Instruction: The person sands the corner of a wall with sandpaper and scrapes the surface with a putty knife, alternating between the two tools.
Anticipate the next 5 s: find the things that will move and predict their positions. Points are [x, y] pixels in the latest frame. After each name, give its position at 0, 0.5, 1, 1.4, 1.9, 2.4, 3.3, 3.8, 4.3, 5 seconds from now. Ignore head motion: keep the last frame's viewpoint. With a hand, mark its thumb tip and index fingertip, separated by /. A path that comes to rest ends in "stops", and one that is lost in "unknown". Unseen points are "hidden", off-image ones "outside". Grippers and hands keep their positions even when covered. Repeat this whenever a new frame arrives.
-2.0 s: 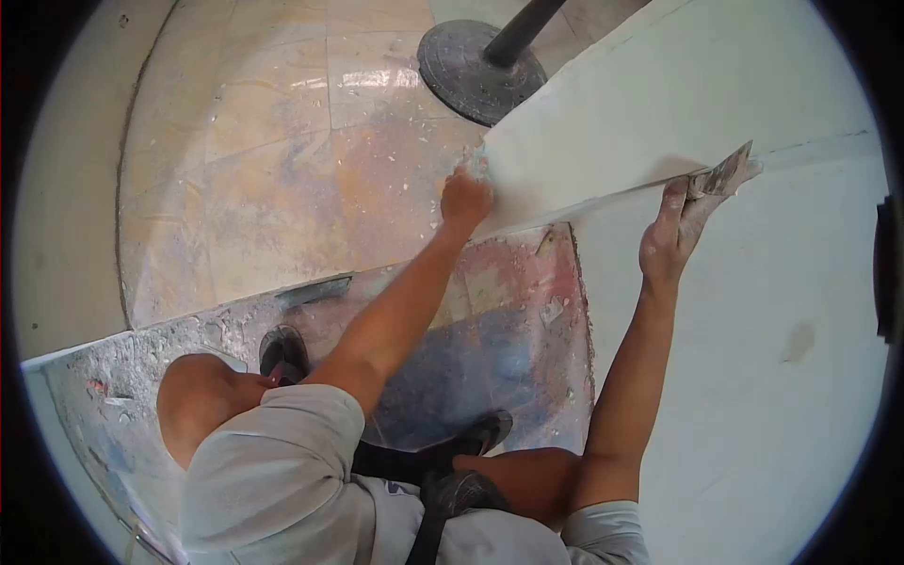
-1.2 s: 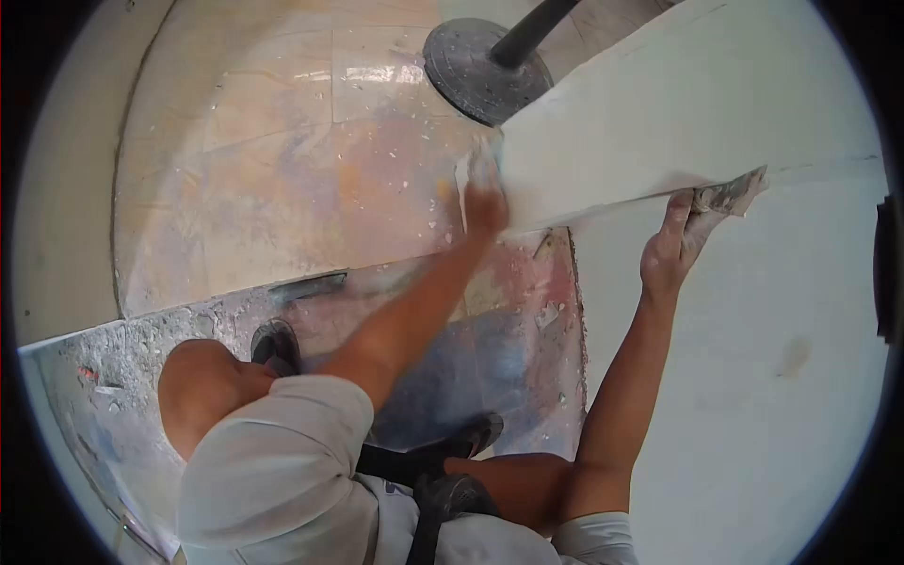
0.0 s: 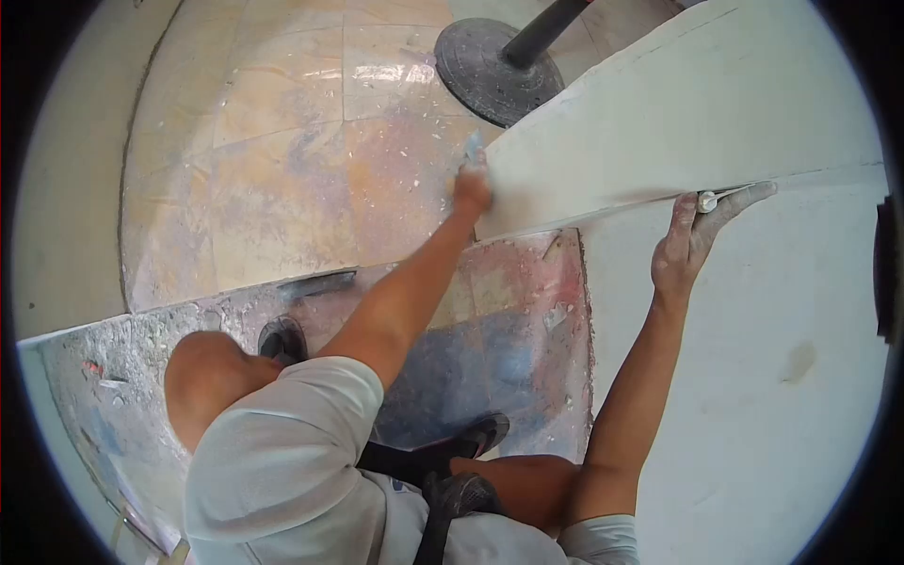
blue and tan sandpaper sheet: [473, 150] [473, 168] [477, 194] [470, 175] [472, 201] [498, 213] [508, 188] [487, 198] [482, 178] [564, 98]
metal putty knife: [713, 199] [712, 198] [707, 199] [706, 200] [707, 199] [709, 196] [686, 177] [672, 166] [687, 184] [707, 195]
left hand: [484, 178]/[478, 158] [494, 188]/[480, 176] [480, 206]/[458, 184] [496, 204]/[487, 202] [477, 211]/[482, 211] [491, 197]/[502, 194] [536, 222]/[509, 184] [510, 229]/[495, 197] [497, 178]/[508, 176] [568, 147]/[580, 103]
right hand: [688, 190]/[763, 189] [685, 188]/[766, 190] [674, 189]/[763, 186] [673, 189]/[763, 183] [673, 186]/[762, 186] [666, 191]/[763, 184] unknown

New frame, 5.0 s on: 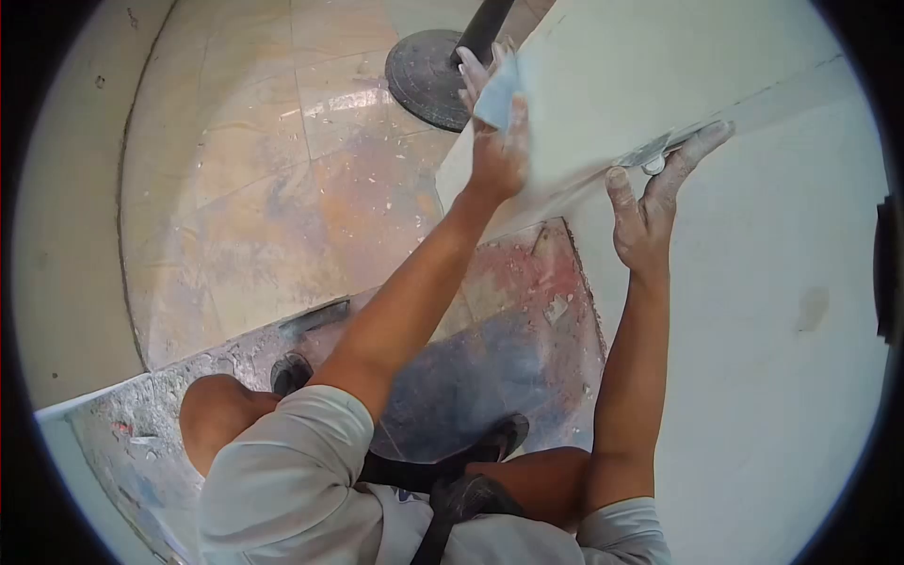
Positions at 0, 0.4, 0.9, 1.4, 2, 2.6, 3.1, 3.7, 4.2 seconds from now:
blue and tan sandpaper sheet: [499, 93] [518, 91] [494, 93] [483, 86] [448, 126] [463, 153] [442, 164] [447, 144] [451, 197]
left hand: [515, 141]/[514, 94] [530, 105]/[505, 57] [510, 114]/[499, 72] [519, 114]/[500, 84] [455, 127]/[443, 115] [491, 158]/[483, 129] [475, 170]/[470, 156] [481, 148]/[476, 141] [472, 203]/[465, 187]
right hand: [607, 171]/[711, 123] [605, 170]/[715, 121] [608, 165]/[718, 126] [608, 166]/[716, 130] [611, 168]/[718, 129] [609, 168]/[713, 127] [616, 167]/[715, 129] [626, 159]/[718, 131] [617, 156]/[721, 126]

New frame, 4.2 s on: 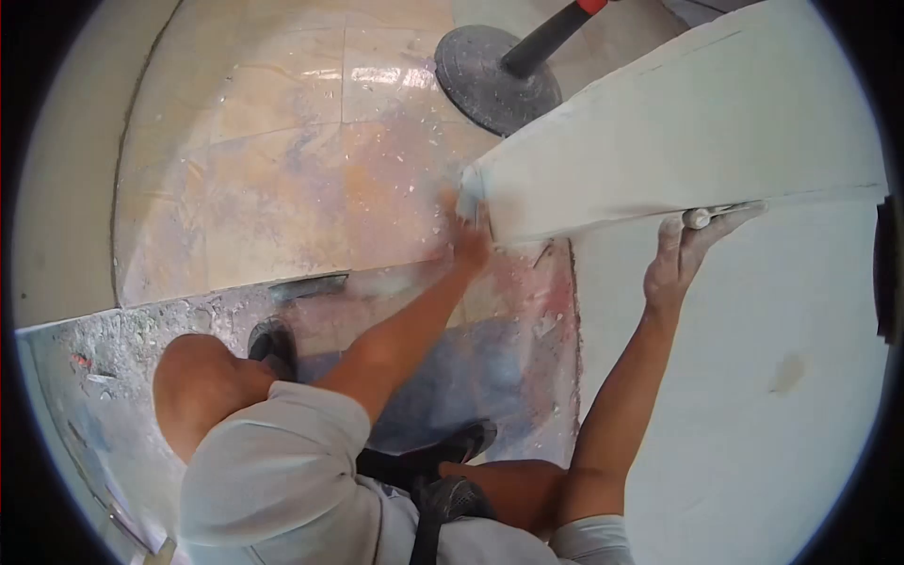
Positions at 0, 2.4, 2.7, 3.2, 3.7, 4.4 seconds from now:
blue and tan sandpaper sheet: [472, 195] [546, 172] [585, 179] [737, 129] [624, 157] [578, 186]
metal putty knife: [701, 216] [698, 210] [693, 203] [809, 368] [728, 417] [710, 407]
left hand: [492, 205]/[487, 188] [560, 218]/[560, 180] [586, 225]/[587, 189] [748, 216]/[794, 164] [642, 223]/[668, 160] [602, 223]/[619, 171]
right hand: [673, 205]/[758, 202] [674, 218]/[750, 198] [680, 216]/[733, 197] [799, 366]/[801, 335] [724, 422]/[721, 394] [708, 413]/[698, 387]

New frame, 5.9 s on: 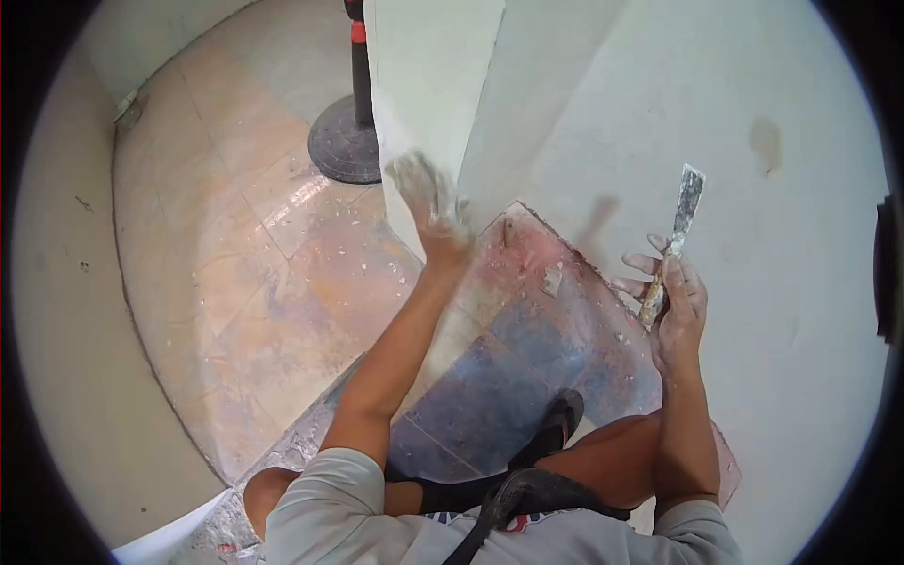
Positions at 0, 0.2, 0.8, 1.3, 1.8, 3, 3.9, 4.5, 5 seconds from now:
blue and tan sandpaper sheet: [422, 185] [434, 135] [431, 216] [428, 208] [522, 183] hidden outside outside [382, 19]
metal putty knife: [674, 247] [671, 246] [669, 245] [649, 252] [495, 186] [282, 91] [251, 72] [184, 77] [178, 66]
left hand: [461, 186]/[437, 149] [479, 166]/[456, 122] [466, 220]/[448, 188] [453, 223]/[439, 198] [460, 187]/[468, 164] [277, 58]/[311, 51] [241, 44]/[277, 26] [167, 54]/[202, 24] [159, 43]/[192, 10]
right hand: [675, 257]/[650, 239] [673, 257]/[649, 239] [674, 259]/[648, 243] [652, 262]/[628, 250] [545, 256]/[555, 201] unknown

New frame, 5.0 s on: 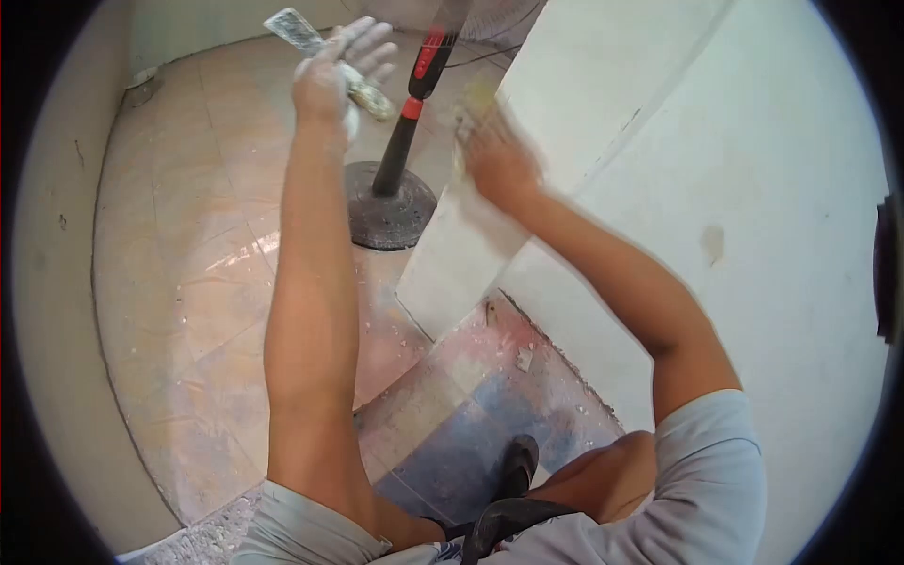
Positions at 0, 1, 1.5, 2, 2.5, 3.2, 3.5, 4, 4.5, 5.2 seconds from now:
blue and tan sandpaper sheet: [482, 116] [464, 169] [492, 126] [486, 146] [503, 129] [475, 169] [473, 170] [460, 177] [520, 73] [476, 138]
metal putty knife: [332, 65] [404, 190] [406, 199] [400, 200] [396, 190] [389, 193] [391, 188] [397, 188] [390, 182] [397, 173]
left hand: [335, 30]/[367, 22] [421, 171]/[430, 184] [426, 185]/[433, 199] [423, 184]/[428, 199] [414, 178]/[421, 188] [409, 170]/[417, 183] [409, 167]/[416, 182] [414, 166]/[420, 180] [405, 161]/[415, 172] [410, 149]/[421, 162]
right hand: [472, 154]/[459, 123] [470, 220]/[454, 192] [487, 171]/[476, 138] [488, 194]/[468, 160] [490, 171]/[479, 137] [478, 208]/[459, 178] [480, 211]/[461, 182] [468, 226]/[444, 196] [534, 125]/[501, 93] [484, 196]/[459, 165]

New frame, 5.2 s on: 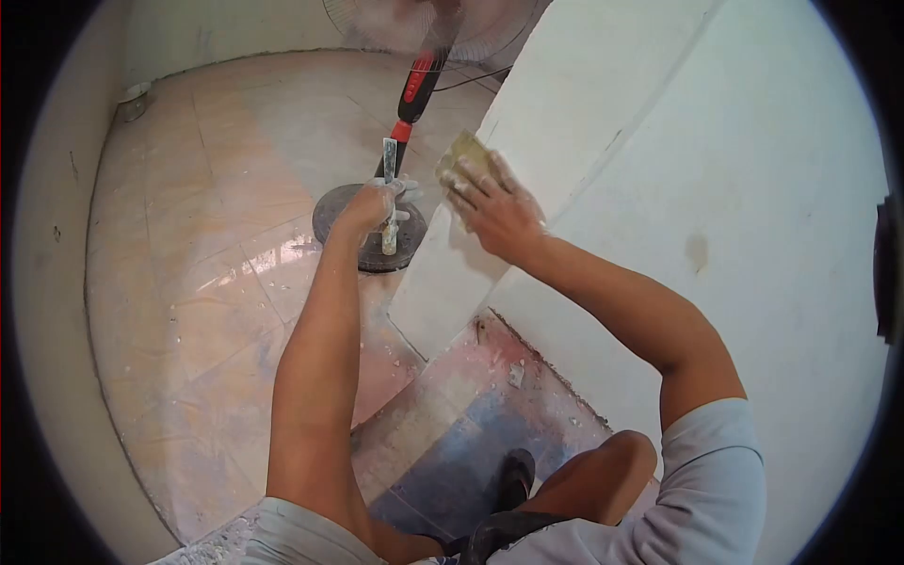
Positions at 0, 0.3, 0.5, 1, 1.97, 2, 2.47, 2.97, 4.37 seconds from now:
blue and tan sandpaper sheet: [466, 162] [554, 35] [483, 122] [493, 117] [464, 164] [466, 161] [498, 87] [509, 67] outside
right hand: [474, 218]/[451, 189] [553, 72]/[533, 36] [488, 170]/[462, 146] [493, 171]/[467, 145] [478, 199]/[458, 171] [474, 212]/[454, 185] [502, 138]/[480, 106] [522, 83]/[501, 61] [563, 18]/[554, 6]

